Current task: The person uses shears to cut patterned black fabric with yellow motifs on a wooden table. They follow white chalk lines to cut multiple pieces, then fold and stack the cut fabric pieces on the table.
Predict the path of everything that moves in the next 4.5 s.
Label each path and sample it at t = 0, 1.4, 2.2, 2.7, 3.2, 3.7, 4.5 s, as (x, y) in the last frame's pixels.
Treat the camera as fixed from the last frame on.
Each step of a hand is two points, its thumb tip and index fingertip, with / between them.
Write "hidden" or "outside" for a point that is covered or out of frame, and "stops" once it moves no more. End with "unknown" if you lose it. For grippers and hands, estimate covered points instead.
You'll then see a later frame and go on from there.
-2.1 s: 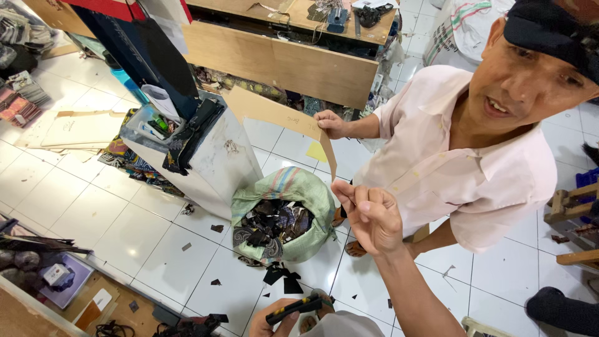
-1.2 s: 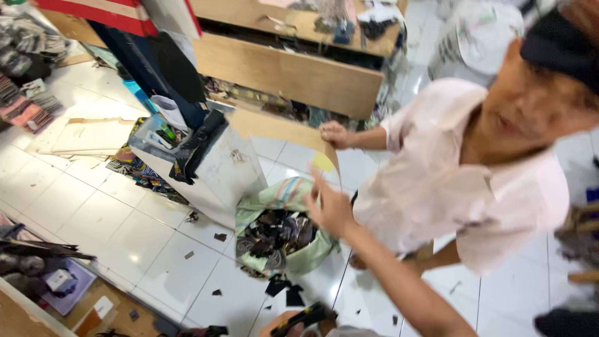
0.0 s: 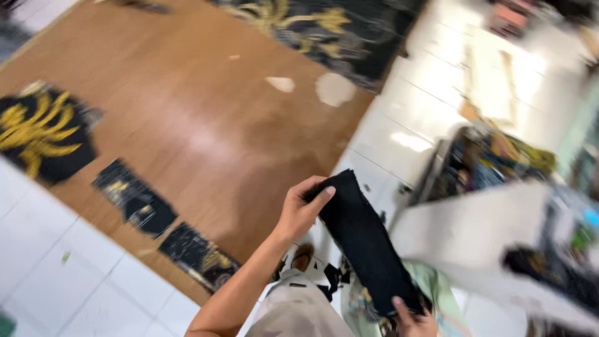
folded black fabric strip: (367, 243) (258, 182) (273, 160) (260, 172) (208, 199) (212, 163) (212, 163)
patterned black cut fabric piece: (201, 257) (172, 231) (249, 153) (242, 167) (191, 205) (203, 174) (203, 174)
black tailor's shears: (140, 5) (140, 5) (140, 5) (140, 5) (140, 5) outside (192, 21)
left hand: (332, 190)/(336, 189) (194, 231)/(179, 226) (253, 199)/(241, 194) (279, 182)/(270, 165) (237, 230)/(220, 228) (247, 231)/(233, 227) (239, 215)/(221, 211)
right hand: (396, 300)/(404, 292) (253, 208)/(243, 197) (291, 133)/(294, 105) (317, 137)/(318, 119) (239, 70)/(237, 62) (218, 26)/(223, 15) (245, 93)/(234, 80)

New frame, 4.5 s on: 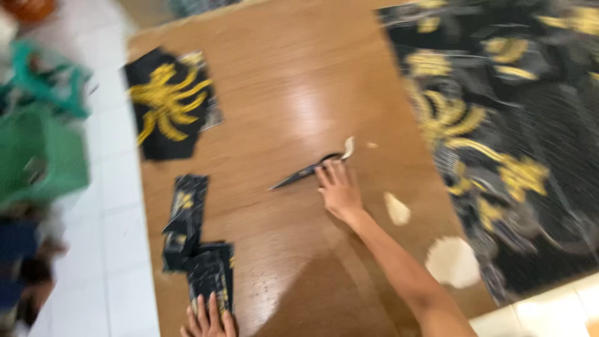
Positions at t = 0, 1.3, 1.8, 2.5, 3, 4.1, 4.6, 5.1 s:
black tailor's shears: (314, 169) outside outside outside outside outside outside outside
left hand: (226, 306)/(214, 291) outside outside outside outside outside outside outside
right hand: (321, 188)/(321, 166) outside outside outside outside outside outside outside

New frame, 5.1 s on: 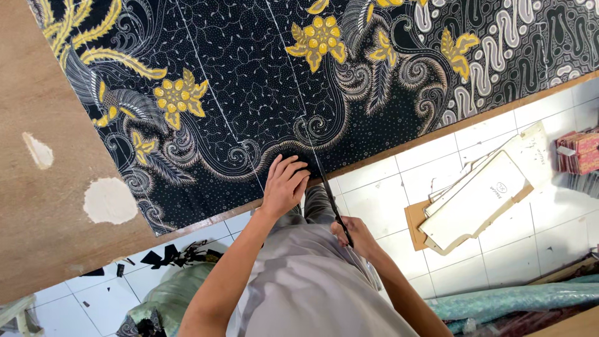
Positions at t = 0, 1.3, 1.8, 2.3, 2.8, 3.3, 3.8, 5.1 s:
black tailor's shears: (333, 204) (322, 177) (322, 169) (315, 195) (230, 182) (201, 159) (200, 154) (304, 158)
large black batik fabric with yellow motifs: (309, 84) (309, 84) (309, 84) (309, 84) (150, 1) (155, 15) (148, 12) outside
left hand: (306, 178)/(308, 174) (306, 179)/(307, 173) (308, 179)/(307, 171) (286, 185)/(285, 173) (180, 133)/(179, 127) (173, 127)/(176, 116) (174, 127)/(175, 115) (237, 150)/(238, 138)
right hand: (336, 223)/(335, 234) (318, 195)/(328, 212) (319, 188)/(328, 204) (312, 221)/(319, 236) (212, 198)/(205, 214) (184, 157)/(167, 165) (183, 152)/(166, 162) (305, 180)/(314, 195)

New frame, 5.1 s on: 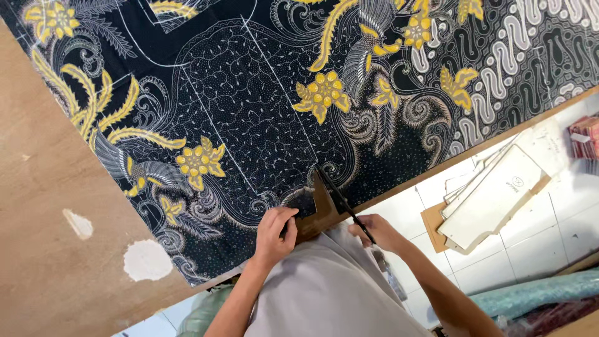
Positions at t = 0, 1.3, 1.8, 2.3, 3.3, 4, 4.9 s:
black tailor's shears: (344, 205) (332, 164) (330, 148) (311, 106) (291, 71) (249, 61) (263, 40)
large black batik fabric with yellow motifs: (299, 108) (327, 76) stops
left hand: (292, 219)/(295, 210) (320, 182)/(311, 157) (321, 179)/(314, 154) (321, 179)/(314, 154) (313, 176)/(307, 150) (208, 89)/(189, 64) (209, 85)/(191, 62)
right hand: (350, 227)/(358, 238) (331, 181)/(339, 196) (324, 155)/(334, 171) (309, 116)/(318, 137) (287, 83)/(299, 105) (242, 68)/(236, 95) (256, 49)/(265, 78)

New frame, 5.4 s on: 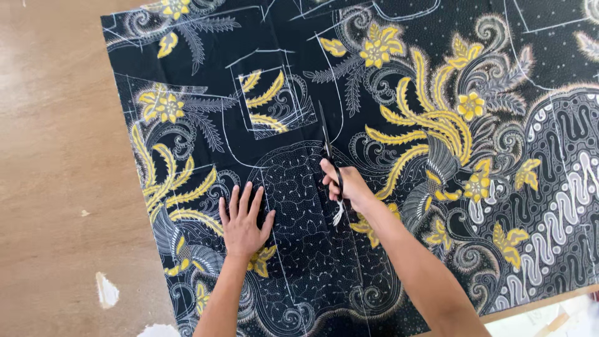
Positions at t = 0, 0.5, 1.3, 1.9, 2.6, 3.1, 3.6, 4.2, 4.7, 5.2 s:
black tailor's shears: (329, 154) (323, 128) (318, 73) (309, 31) (355, 82) (414, 274) (359, 327) outside outside outside
left hand: (273, 212)/(260, 189) (272, 209)/(259, 186) (272, 210)/(261, 186) (275, 210)/(262, 185) (281, 216)/(268, 190) (284, 272)/(278, 261) outside outside outside outside
right hand: (325, 165)/(329, 186) (316, 133)/(324, 155) (313, 76)/(319, 104) (298, 30)/(311, 57) (352, 97)/(358, 117) (410, 294)/(416, 305) outside outside outside outside

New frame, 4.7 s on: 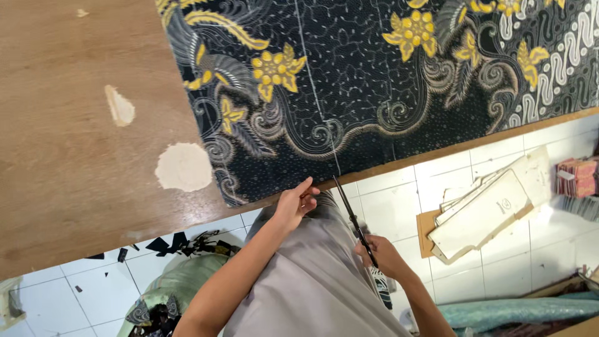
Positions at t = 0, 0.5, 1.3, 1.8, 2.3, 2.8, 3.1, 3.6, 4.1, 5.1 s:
black tailor's shears: (355, 223) (339, 202) (338, 203) (337, 184) (335, 170) (360, 176) (388, 141) (395, 124) (397, 139) (343, 161)
large black batik fabric with yellow motifs: (384, 84) (384, 84) (384, 84) (384, 84) (384, 84) (384, 84) (388, 72) (393, 70) (404, 65) (389, 44)
left hand: (307, 180)/(313, 190) (320, 174)/(322, 187) (322, 176)/(324, 188) (324, 177)/(325, 190) (327, 181)/(328, 191) (338, 182)/(331, 171) (337, 171)/(334, 164) (336, 172)/(332, 167) (329, 168)/(326, 163) (320, 126)/(319, 103)
right hand: (355, 246)/(360, 254) (337, 225)/(343, 234) (333, 220)/(341, 235) (332, 201)/(342, 218) (330, 185)/(334, 202) (364, 196)/(372, 207) (400, 159)/(413, 163) (409, 139)/(430, 138) (416, 159)/(432, 164) (338, 175)/(345, 190)

